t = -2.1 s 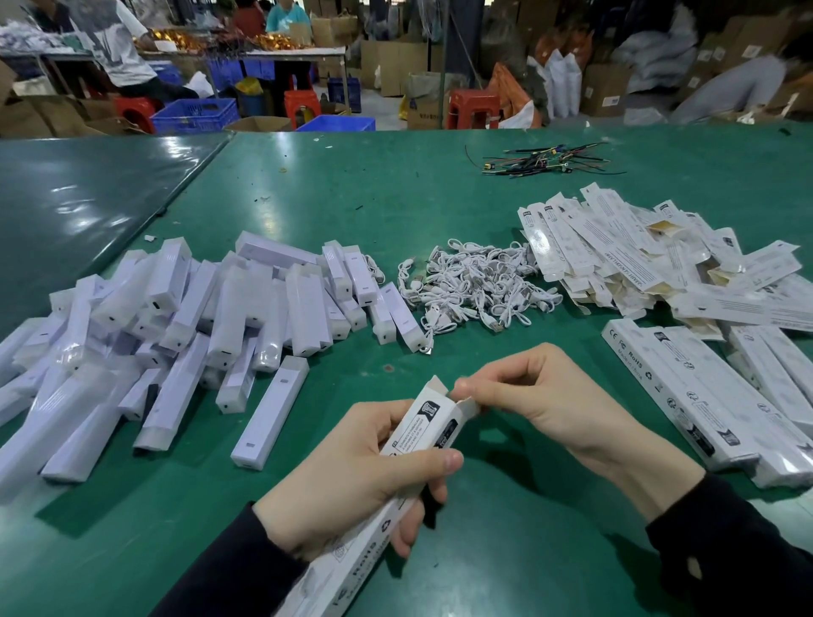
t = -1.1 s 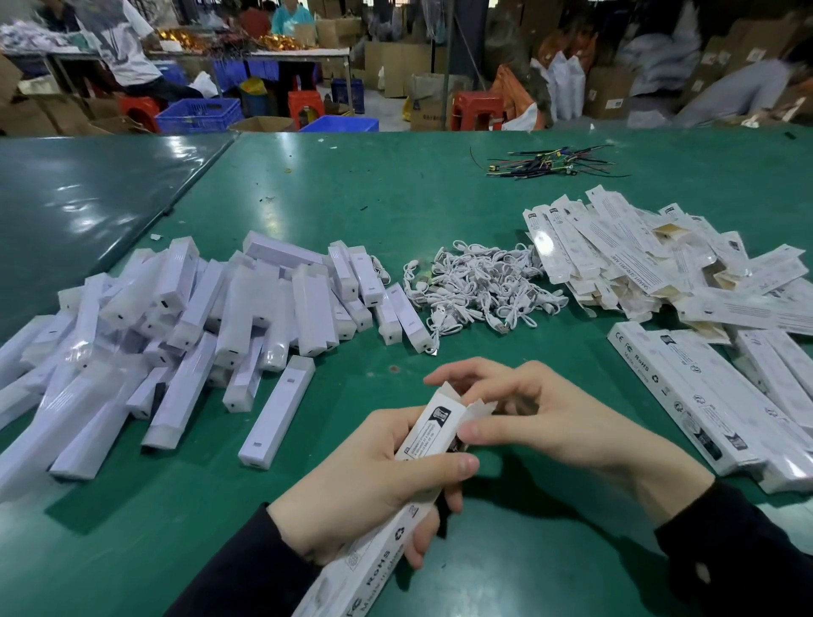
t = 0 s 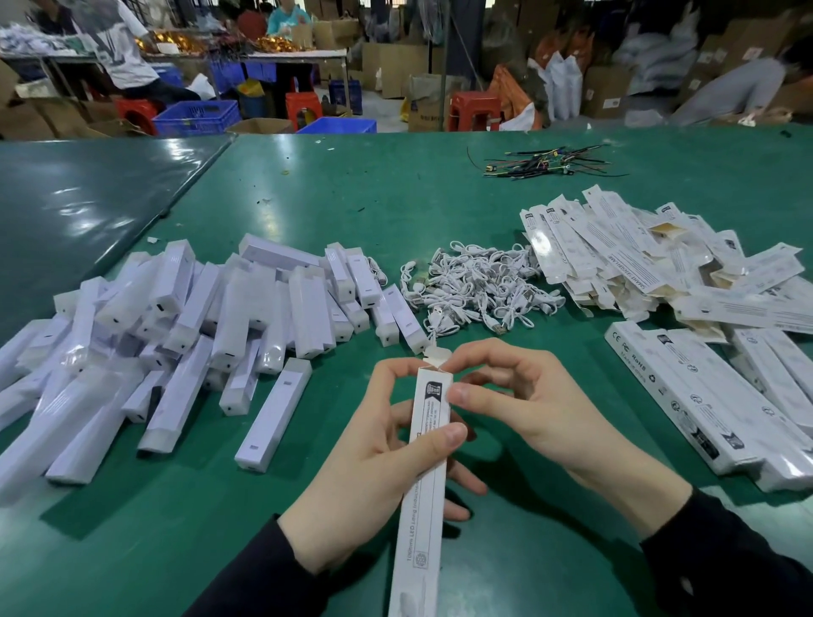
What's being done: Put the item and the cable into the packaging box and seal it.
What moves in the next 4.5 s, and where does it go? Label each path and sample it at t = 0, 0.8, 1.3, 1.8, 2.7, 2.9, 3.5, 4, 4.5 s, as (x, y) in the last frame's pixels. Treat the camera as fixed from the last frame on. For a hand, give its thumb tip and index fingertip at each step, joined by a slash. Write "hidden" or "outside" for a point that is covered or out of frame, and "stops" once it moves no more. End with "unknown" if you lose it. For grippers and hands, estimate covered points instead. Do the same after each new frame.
white printed packaging box: (423, 490) (434, 498) (436, 497) (436, 500) (424, 501) (426, 502) (399, 494) (437, 371) (458, 400)
left hand: (462, 433)/(440, 376) (473, 442)/(445, 389) (474, 444)/(450, 395) (477, 445)/(447, 402) (459, 413)/(477, 406) (455, 413)/(474, 411) (429, 385)/(460, 438) (401, 410)/(401, 372) (418, 397)/(403, 321)
right hand: (452, 395)/(442, 375) (457, 396)/(447, 390) (464, 382)/(469, 385) (457, 386)/(438, 384) (453, 384)/(430, 390) (451, 379)/(430, 390) (429, 412)/(408, 382) (509, 356)/(503, 329) (503, 433)/(493, 385)

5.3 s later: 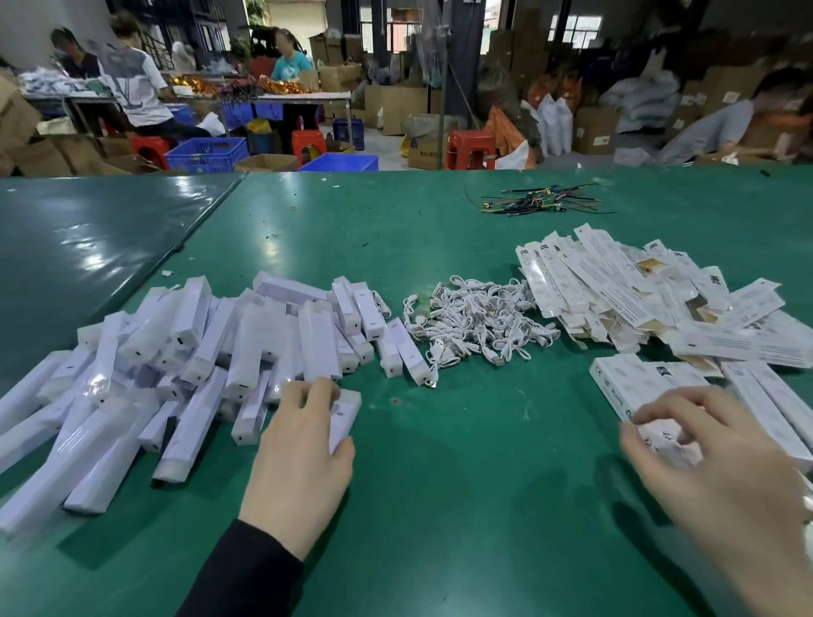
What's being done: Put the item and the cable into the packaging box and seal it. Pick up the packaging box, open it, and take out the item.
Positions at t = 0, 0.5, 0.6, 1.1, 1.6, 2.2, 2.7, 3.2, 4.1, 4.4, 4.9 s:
white printed packaging box: (537, 280) (537, 280) (537, 280) (521, 270) (443, 336) (441, 311) (348, 420) (374, 448) (416, 455) (414, 467) (422, 481)
white LED lamp bar: (337, 422) hidden hidden hidden (303, 437) stops
left hand: (340, 428)/(338, 396) (349, 430)/(340, 405) (354, 428)/(347, 405) (367, 433)/(366, 412) (383, 403)/(382, 398) (383, 406)/(383, 401) (394, 392)/(375, 387) (403, 403)/(393, 424) (404, 411)/(410, 394) (395, 396)/(380, 345) (428, 431)/(405, 362)
right hand: (620, 433)/(632, 432) (566, 333)/(575, 290) (560, 322)/(583, 298) (536, 295)/(510, 278) (508, 305)/(495, 287) (476, 351)/(480, 324) (403, 515)/(387, 402) (386, 501)/(360, 454) (407, 447)/(385, 490) (411, 464)/(373, 509) (410, 457)/(417, 377)

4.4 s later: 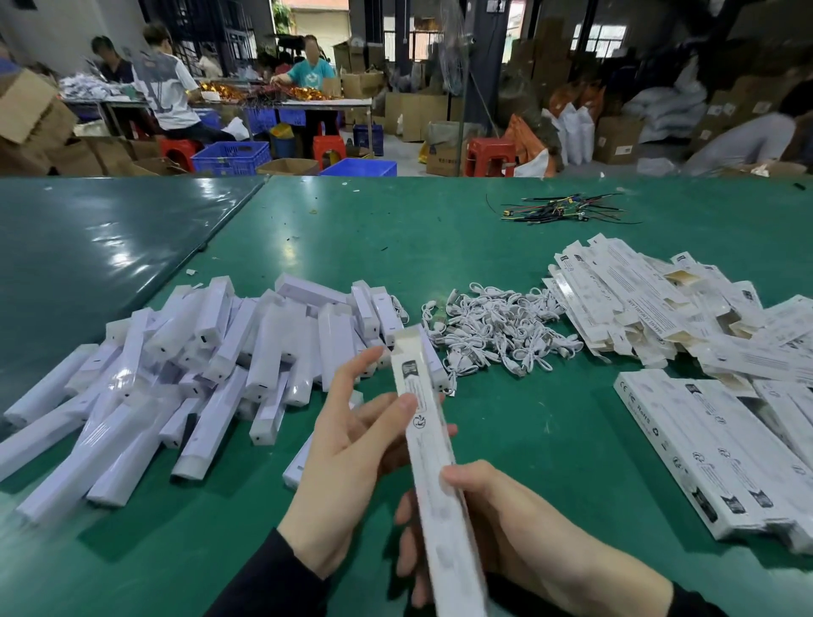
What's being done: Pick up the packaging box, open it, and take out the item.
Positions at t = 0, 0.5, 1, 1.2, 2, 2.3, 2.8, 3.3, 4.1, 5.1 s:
white printed packaging box: (436, 477) (443, 492) (444, 492) (446, 499) (457, 511) (460, 513) (468, 534) (474, 537) (439, 529) (376, 430)
left hand: (417, 403)/(401, 351) (449, 441)/(426, 369) (445, 432)/(443, 377) (444, 436)/(441, 388) (448, 441)/(443, 407) (450, 448)/(441, 405) (472, 473)/(477, 456) (483, 480)/(449, 430) (467, 451)/(430, 408) (385, 389)/(394, 386)
right hand: (432, 474)/(390, 518) (430, 467)/(438, 384) (441, 472)/(449, 375) (444, 477)/(444, 382) (445, 487)/(440, 404) (454, 491)/(442, 417) (468, 407)/(447, 417) (472, 421)/(450, 419) (469, 420)/(446, 427) (426, 478)/(439, 489)

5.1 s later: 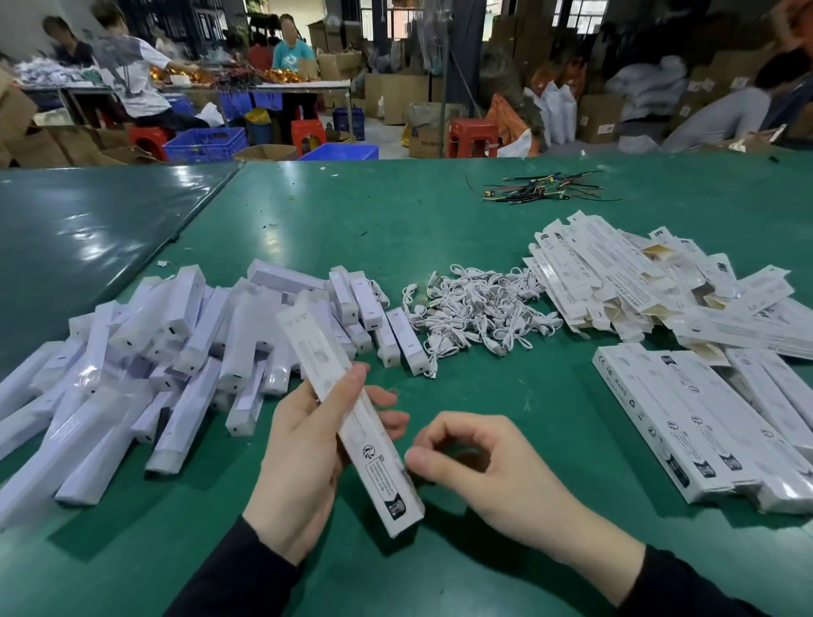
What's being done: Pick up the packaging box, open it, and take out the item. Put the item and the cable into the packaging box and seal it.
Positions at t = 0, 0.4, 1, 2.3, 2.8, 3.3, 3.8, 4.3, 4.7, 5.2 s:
white printed packaging box: (352, 415) (318, 413) (353, 451) (376, 480) (385, 505) (397, 527) (392, 522) (386, 472) (407, 415) (421, 414)
white LED lamp bar in plastic sleeve: (408, 340) (408, 340) (500, 333) (526, 361) (534, 395) (552, 431) (533, 412) (531, 329) (582, 286) (532, 319)
left hand: (360, 373)/(371, 370) (327, 358)/(337, 363) (384, 380)/(394, 392) (415, 417)/(438, 433) (432, 439)/(460, 474) (445, 476)/(480, 493) (438, 455)/(467, 491) (441, 448)/(458, 425) (420, 421)/(436, 375) (440, 429)/(446, 384)
right hand: (404, 460)/(418, 470) (421, 392)/(417, 369) (539, 289)/(519, 292) (514, 362)/(504, 351) (500, 406)/(531, 385) (537, 413)/(538, 402) (504, 409)/(524, 394) (543, 319)/(496, 328) (605, 290)/(557, 262) (535, 314)/(506, 285)

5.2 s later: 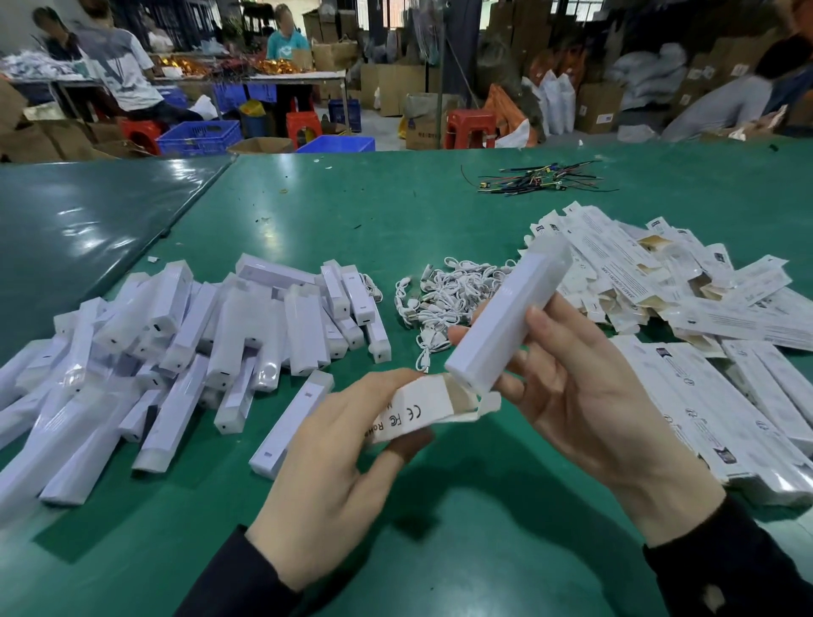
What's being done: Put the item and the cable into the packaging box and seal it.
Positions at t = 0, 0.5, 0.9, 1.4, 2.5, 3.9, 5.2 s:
white printed packaging box: (406, 410) (395, 488) (395, 491) (385, 503) (366, 483) (340, 503) (360, 507)
white LED lamp bar in plastic sleeve: (511, 312) (482, 329) hidden hidden hidden hidden hidden
coiled white USB cable: (427, 345) (427, 345) (427, 345) (427, 345) (431, 340) (428, 450) (462, 364)
left hand: (426, 425)/(432, 380) (454, 472)/(440, 392) (448, 464)/(436, 389) (452, 475)/(426, 409) (398, 416)/(425, 400) (413, 445)/(451, 416) (403, 390)/(428, 446)
right hand: (521, 307)/(493, 277) (476, 354)/(467, 326) (449, 362)/(436, 350) (463, 355)/(428, 418) (411, 353)/(432, 337) (419, 495)/(376, 430) (464, 367)/(451, 364)

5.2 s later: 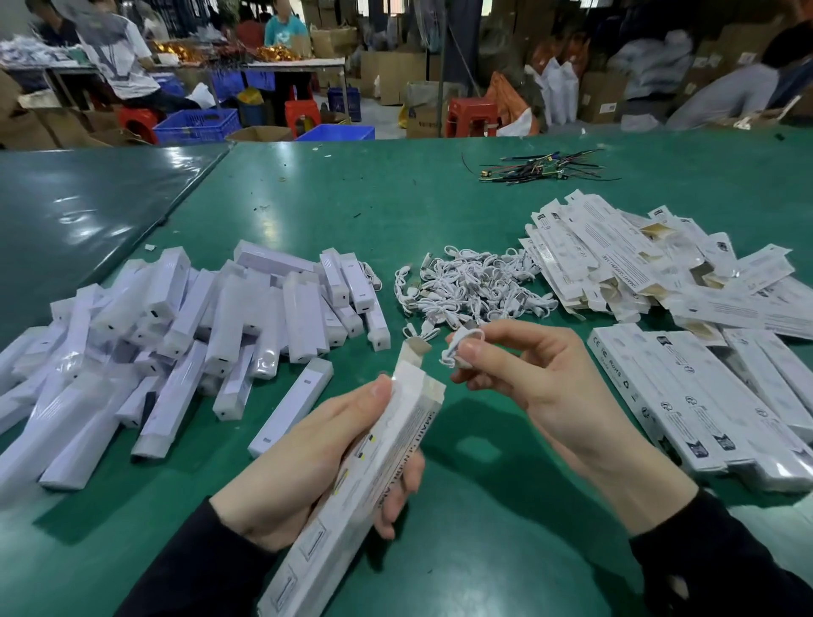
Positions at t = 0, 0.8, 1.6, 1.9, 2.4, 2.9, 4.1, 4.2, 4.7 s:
white printed packaging box: (360, 490) (359, 497) (359, 505) (356, 514) (355, 514) (362, 525) (363, 515) (369, 497) (381, 473)
coiled white USB cable: (462, 347) (438, 397) (432, 402) (429, 392) (449, 431) hidden hidden hidden hidden
left hand: (403, 375)/(428, 431) (412, 389)/(439, 450) (438, 459)/(461, 447) (439, 465)/(463, 462) (439, 475)/(448, 460) (448, 492)/(465, 478) (440, 438)/(448, 447) (423, 416)/(435, 405) (382, 376)/(395, 371)
right hand: (465, 351)/(451, 348) (432, 408)/(428, 408) (461, 436)/(436, 408) (459, 408)/(443, 397) (465, 434)/(448, 424) (448, 463)/(434, 438) (424, 388)/(414, 445) (441, 356)/(420, 398) (404, 412)/(396, 360)

